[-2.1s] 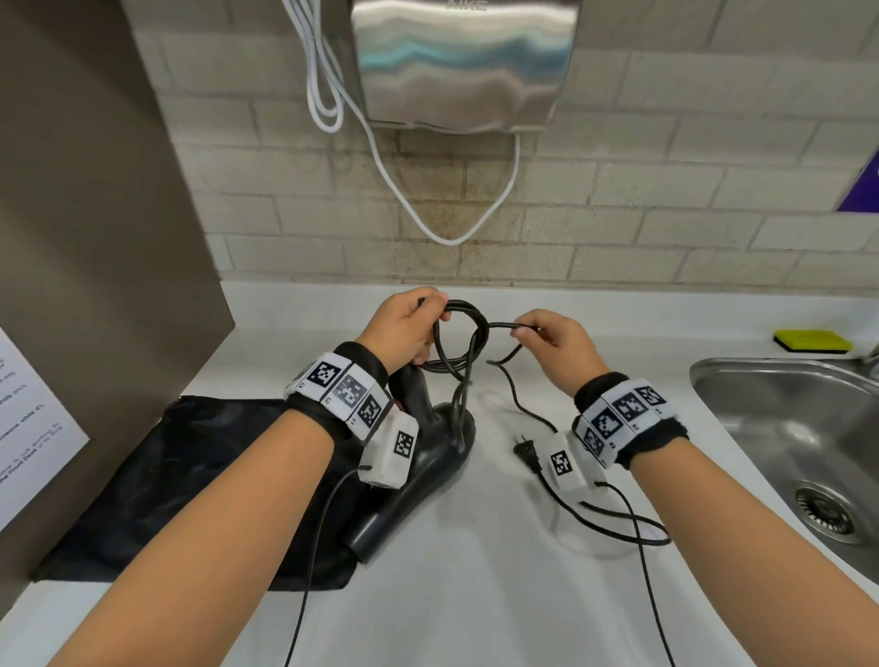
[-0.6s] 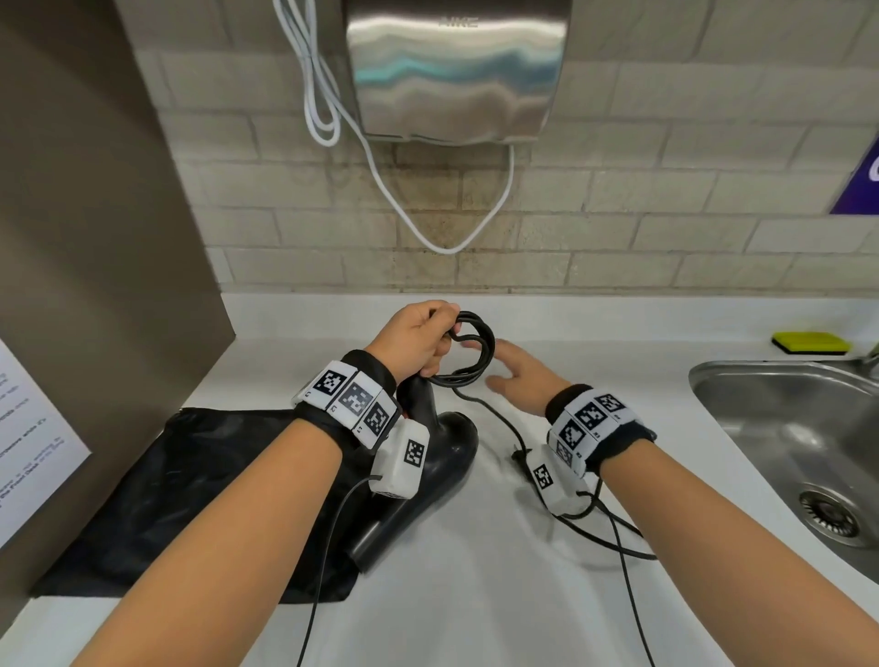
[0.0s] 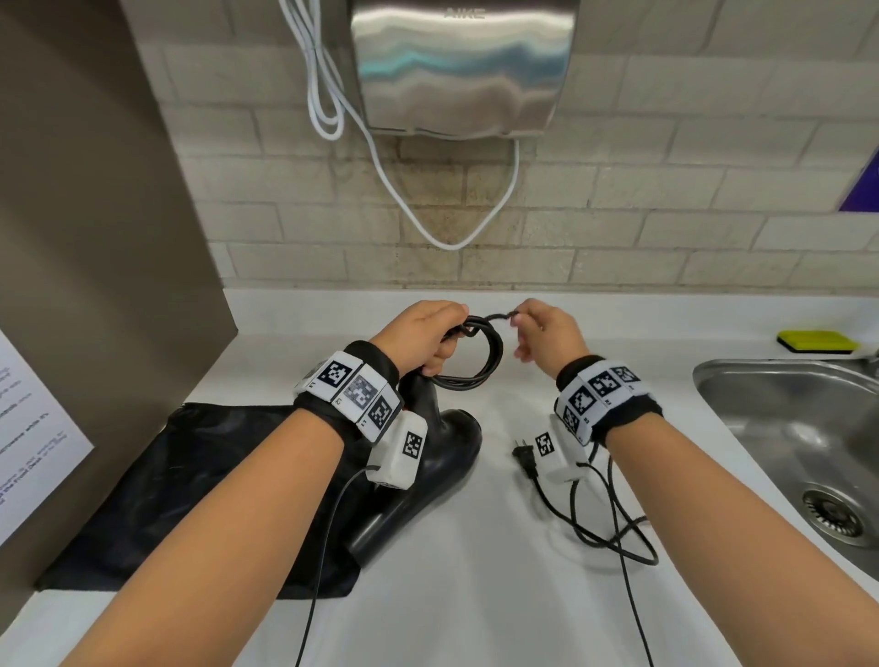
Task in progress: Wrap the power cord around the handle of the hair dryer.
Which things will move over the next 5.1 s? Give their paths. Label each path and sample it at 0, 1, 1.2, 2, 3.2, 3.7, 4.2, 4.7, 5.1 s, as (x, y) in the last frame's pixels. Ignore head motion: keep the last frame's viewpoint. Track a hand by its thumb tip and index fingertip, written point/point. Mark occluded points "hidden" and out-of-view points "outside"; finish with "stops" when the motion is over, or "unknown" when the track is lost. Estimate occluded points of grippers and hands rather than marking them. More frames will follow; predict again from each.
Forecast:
left hand: (460, 309)/(456, 335) (482, 308)/(475, 334) (459, 290)/(465, 320) (462, 292)/(461, 324) (484, 304)/(482, 334) (453, 287)/(450, 316) (461, 287)/(456, 316) (472, 303)/(470, 330) (473, 310)/(472, 336)
right hand: (519, 315)/(508, 324) (490, 288)/(496, 304) (479, 301)/(474, 324) (520, 346)/(508, 355) (526, 445)/(538, 438) (524, 330)/(525, 323) (495, 337)/(492, 334) (467, 337)/(460, 315) (459, 364)/(458, 354)

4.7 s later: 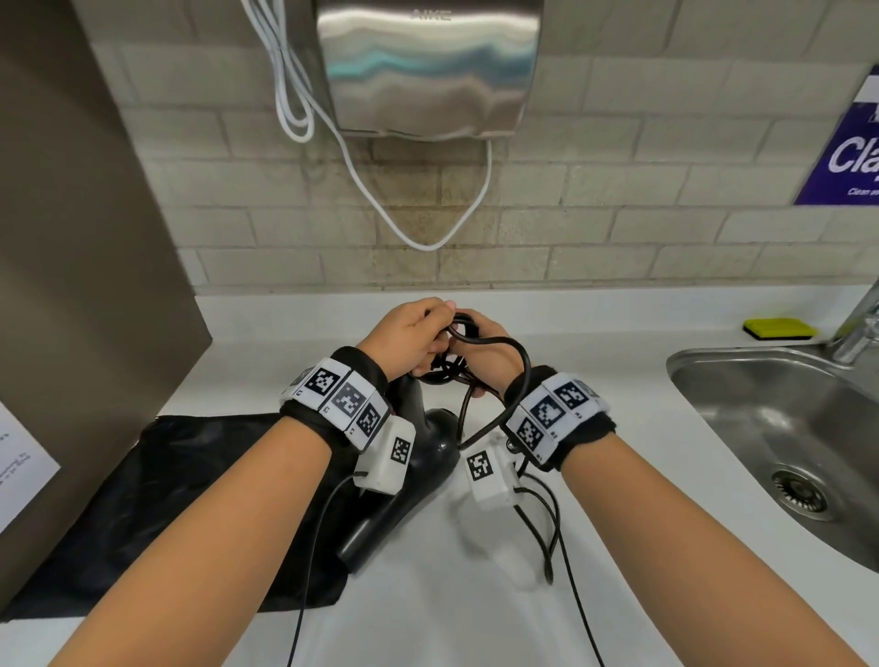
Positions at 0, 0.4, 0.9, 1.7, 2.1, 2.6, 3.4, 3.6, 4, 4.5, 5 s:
black power cord with plug: (459, 355) (459, 356) (451, 354) (443, 352) (437, 348) (442, 353) (437, 343) (451, 348) (451, 350) (444, 344) (434, 337)
left hand: (450, 303)/(449, 330) (451, 310)/(451, 336) (426, 300)/(431, 326) (416, 294)/(424, 323) (403, 293)/(415, 320) (414, 291)/(426, 323) (404, 288)/(418, 319) (425, 292)/(431, 325) (426, 290)/(436, 328) (413, 292)/(421, 325) (403, 284)/(404, 321)
right hand: (446, 337)/(438, 315) (440, 364)/(438, 355) (526, 343)/(518, 337) (475, 349)/(466, 358) (558, 420)/(554, 422) (430, 402)/(418, 388) (518, 370)/(509, 334) (454, 381)/(426, 325) (449, 389)/(440, 381) (530, 349)/(522, 346) (486, 320)/(470, 321)

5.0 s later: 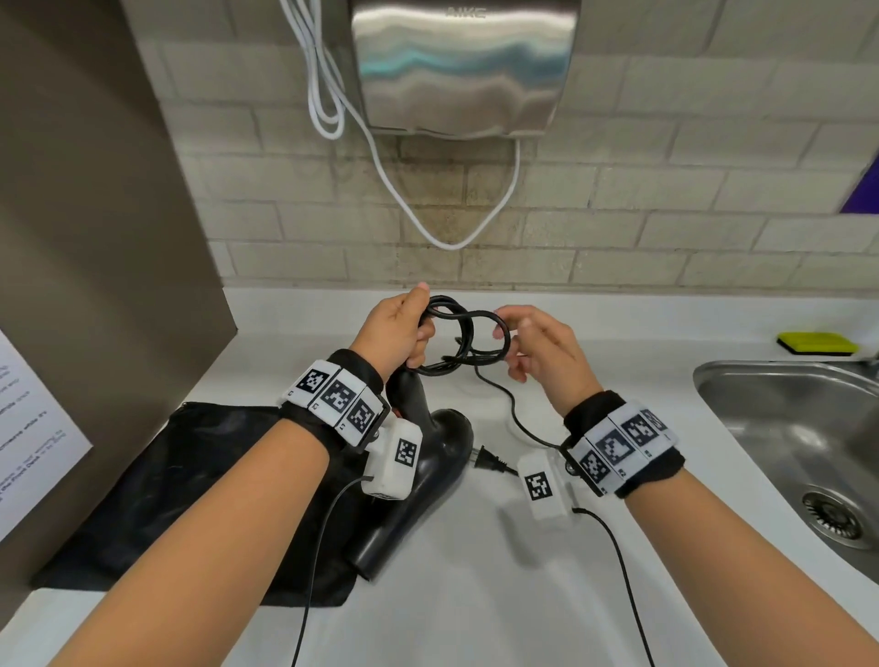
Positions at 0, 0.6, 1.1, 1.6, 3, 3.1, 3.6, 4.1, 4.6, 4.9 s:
black power cord with plug: (455, 337) (459, 339) (465, 340) (470, 353) (480, 363) (476, 361) (461, 356) (473, 360) stops
left hand: (425, 283)/(425, 319) (437, 284)/(439, 318) (443, 283)/(454, 320) (465, 295)/(466, 336) (480, 314)/(483, 335) (473, 306)/(480, 332) (459, 296)/(478, 316) (476, 304)/(470, 322) stops
right hand: (508, 322)/(492, 322) (502, 339)/(497, 313) (478, 362)/(495, 356) (475, 352)/(489, 355) (508, 303)/(498, 326) (510, 312)/(500, 340) (469, 350)/(457, 345) (508, 371)/(495, 373) (512, 472)/(514, 455) (522, 480)/(523, 464)

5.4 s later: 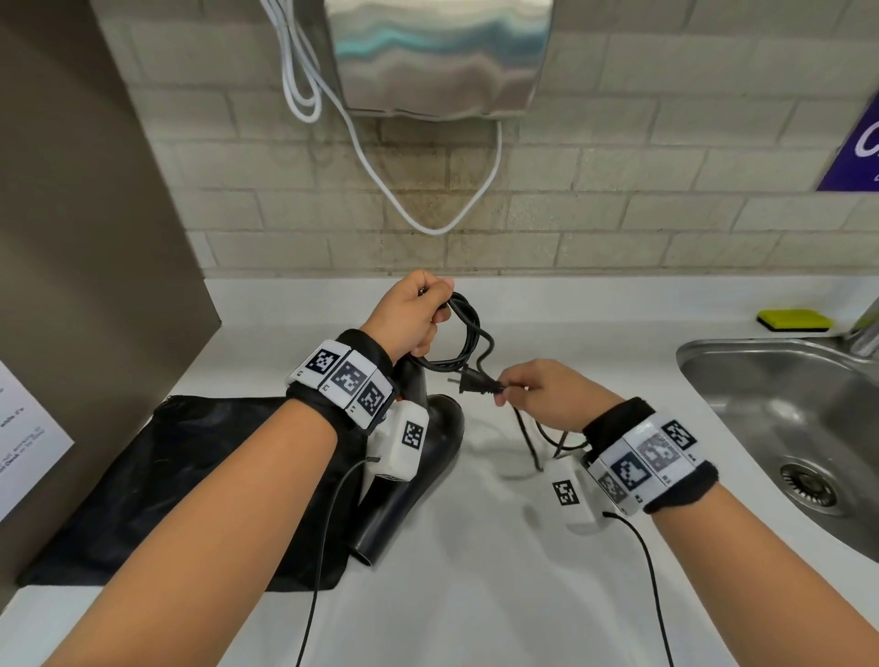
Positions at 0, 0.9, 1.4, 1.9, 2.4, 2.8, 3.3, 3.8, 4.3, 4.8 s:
black power cord with plug: (459, 337) (463, 341) (466, 345) (452, 340) (460, 343) (470, 349) (454, 337) (446, 342) (454, 332) (489, 348)
left hand: (447, 282)/(445, 297) (462, 288)/(459, 305) (467, 296)/(467, 310) (435, 290)/(441, 301) (438, 291)/(447, 302) (452, 292)/(463, 306) (423, 287)/(435, 298) (416, 286)/(428, 295) (429, 286)/(440, 295) (478, 304)/(485, 319)
right hand: (505, 387)/(497, 404) (489, 329)/(515, 325) (473, 343)/(448, 299) (597, 354)/(587, 358) (508, 357)/(491, 334) (447, 374)/(429, 369) (587, 420)/(585, 413) (494, 349)/(473, 360) (494, 314)/(500, 324) (474, 320)/(464, 307)

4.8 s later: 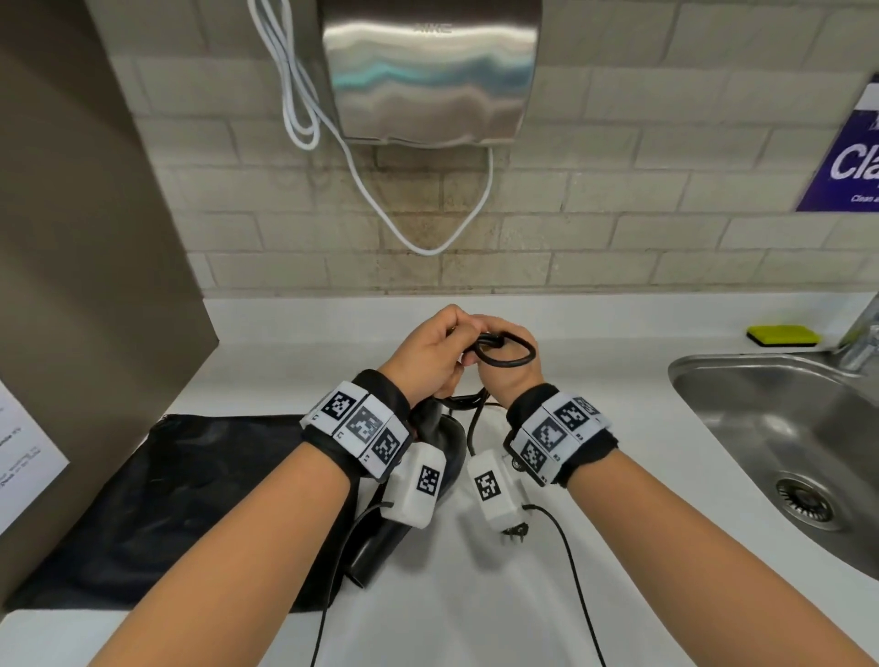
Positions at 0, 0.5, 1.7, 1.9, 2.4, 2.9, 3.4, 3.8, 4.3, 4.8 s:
black power cord with plug: (481, 364) (446, 352) (454, 358) (451, 358) (438, 355) (447, 362) (441, 356) (443, 358) (436, 357) (453, 365)
left hand: (470, 322)/(477, 337) (415, 306)/(425, 317) (431, 306)/(441, 323) (432, 302)/(444, 328) (422, 309)/(428, 320) (441, 322)/(443, 328) (433, 310)/(444, 321) (429, 303)/(442, 319) (437, 311)/(436, 319) (453, 317)/(453, 326)
right hand: (466, 338)/(457, 325) (526, 352)/(514, 378) (450, 382)/(437, 389) (480, 377)/(477, 387) (473, 399)/(462, 373) (489, 287)/(480, 301) (477, 309)/(463, 322) (456, 371)/(458, 373) (472, 414)/(480, 414) (514, 505)/(511, 494)

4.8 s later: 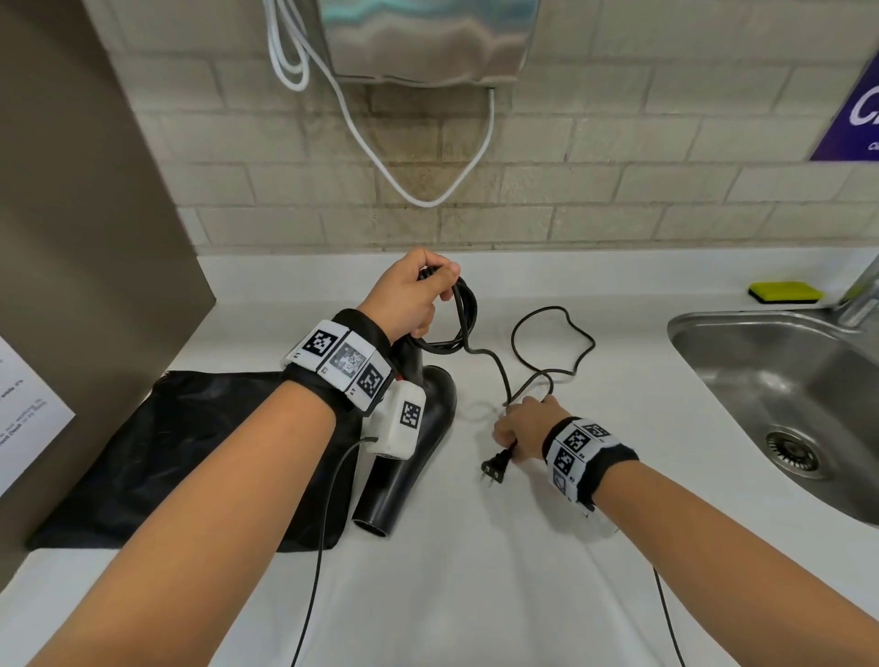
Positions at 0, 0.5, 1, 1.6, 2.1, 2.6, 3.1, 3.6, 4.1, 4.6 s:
left hand: (452, 266)/(452, 276) (455, 266)/(456, 279) (459, 267)/(461, 280) (441, 263)/(443, 274) (417, 258)/(422, 266) (422, 256)/(427, 266) (438, 259)/(443, 268) (433, 253)/(436, 261) (453, 259)/(456, 272) (429, 256)/(433, 268)
right hand: (512, 454)/(509, 444) (523, 335)/(512, 334) (470, 315)/(482, 326) (480, 317)/(476, 310) (571, 381)/(576, 380) (434, 348)/(416, 314) (455, 284)/(465, 273) (480, 262)/(469, 268) (475, 272)/(473, 293) (494, 315)/(487, 329)

